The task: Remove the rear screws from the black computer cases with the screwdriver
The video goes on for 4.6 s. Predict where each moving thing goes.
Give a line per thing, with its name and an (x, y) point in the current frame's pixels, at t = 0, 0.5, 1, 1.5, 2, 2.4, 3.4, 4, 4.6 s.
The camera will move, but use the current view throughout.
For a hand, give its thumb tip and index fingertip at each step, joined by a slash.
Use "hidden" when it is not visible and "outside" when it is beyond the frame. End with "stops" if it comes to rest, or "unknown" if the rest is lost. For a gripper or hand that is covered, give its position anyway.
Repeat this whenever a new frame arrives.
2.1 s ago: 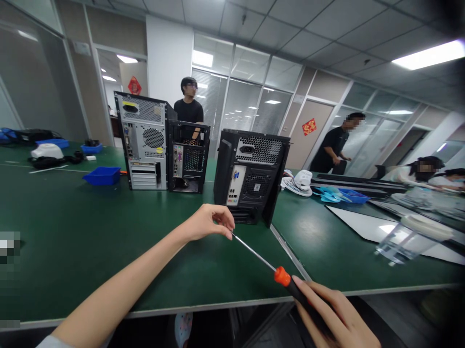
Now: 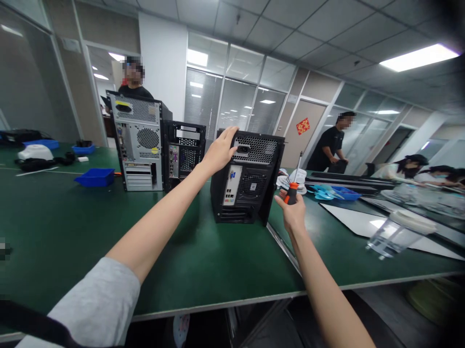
orange and black screwdriver: (294, 187) (288, 185) (285, 181) (288, 176) (288, 172) (288, 174) (290, 175) (290, 174) (295, 179)
left hand: (234, 147)/(241, 128) (232, 148)/(240, 129) (233, 147)/(241, 128) (233, 148)/(240, 129) (236, 147)/(242, 128) (249, 146)/(245, 127) (284, 164)/(274, 128) stops
right hand: (274, 195)/(284, 192) (277, 189)/(279, 186) (264, 187)/(274, 184) (266, 182)/(276, 180) stops

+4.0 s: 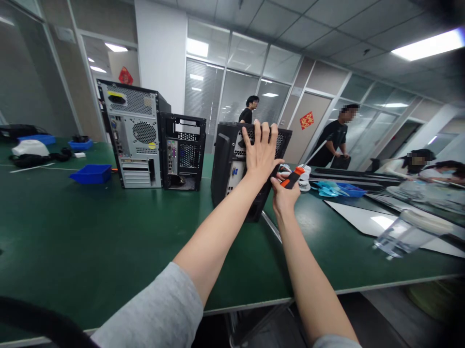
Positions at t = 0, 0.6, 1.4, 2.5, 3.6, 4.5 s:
orange and black screwdriver: (299, 171) (304, 177) (312, 185) (309, 156) (318, 160) (317, 163)
left hand: (292, 161)/(284, 121) (292, 161)/(286, 120) (281, 161)/(276, 125) stops

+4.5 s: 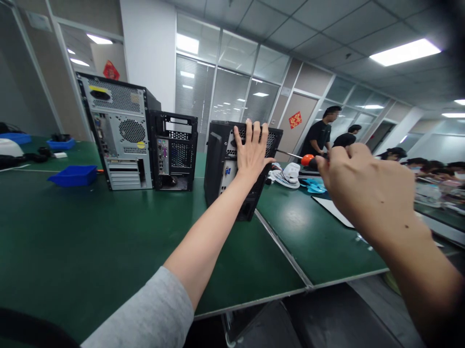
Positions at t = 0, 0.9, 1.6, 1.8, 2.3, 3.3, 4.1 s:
right hand: (320, 161)/(334, 167) (326, 181)/(329, 165) (351, 161)/(346, 160) (354, 161)/(347, 158) (335, 160)/(345, 156) (323, 162)/(338, 166) (342, 170)/(331, 167)

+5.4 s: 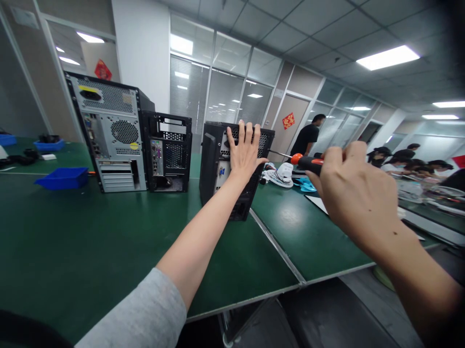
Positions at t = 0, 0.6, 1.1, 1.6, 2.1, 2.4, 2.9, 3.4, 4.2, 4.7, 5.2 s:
right hand: (329, 168)/(328, 169) (305, 174)/(329, 167) (310, 173)/(333, 172) (311, 173)/(332, 176) (310, 171)/(328, 176) (308, 170)/(325, 172) (309, 185)/(317, 172) (310, 181)/(322, 174) (310, 175)/(326, 174) (311, 171)/(327, 175) (312, 171)/(330, 178)

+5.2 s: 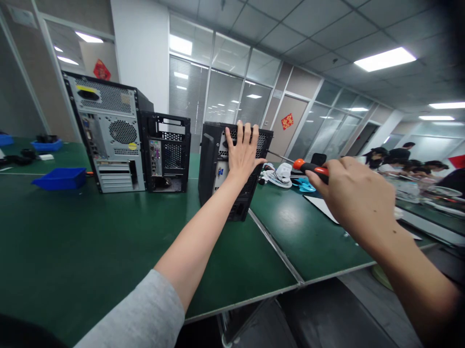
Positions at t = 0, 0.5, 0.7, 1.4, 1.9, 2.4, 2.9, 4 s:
right hand: (308, 172)/(326, 178) (307, 172)/(323, 178) (307, 174)/(321, 179) (310, 174)/(317, 178) (302, 177)/(319, 168) (309, 180)/(318, 171) (306, 180)/(320, 173) (310, 178)/(324, 179)

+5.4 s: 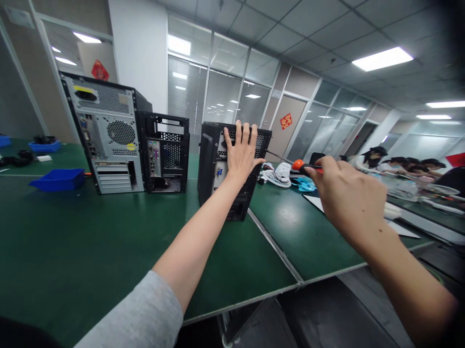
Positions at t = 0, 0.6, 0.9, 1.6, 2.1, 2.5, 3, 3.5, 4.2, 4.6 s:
right hand: (307, 173)/(322, 173) (307, 171)/(322, 173) (308, 169)/(322, 171) (313, 187)/(316, 172) (314, 178)/(318, 168) (317, 169)/(324, 159) (314, 167)/(327, 161) (310, 169)/(327, 162) (313, 165)/(330, 166) (313, 163)/(330, 169)

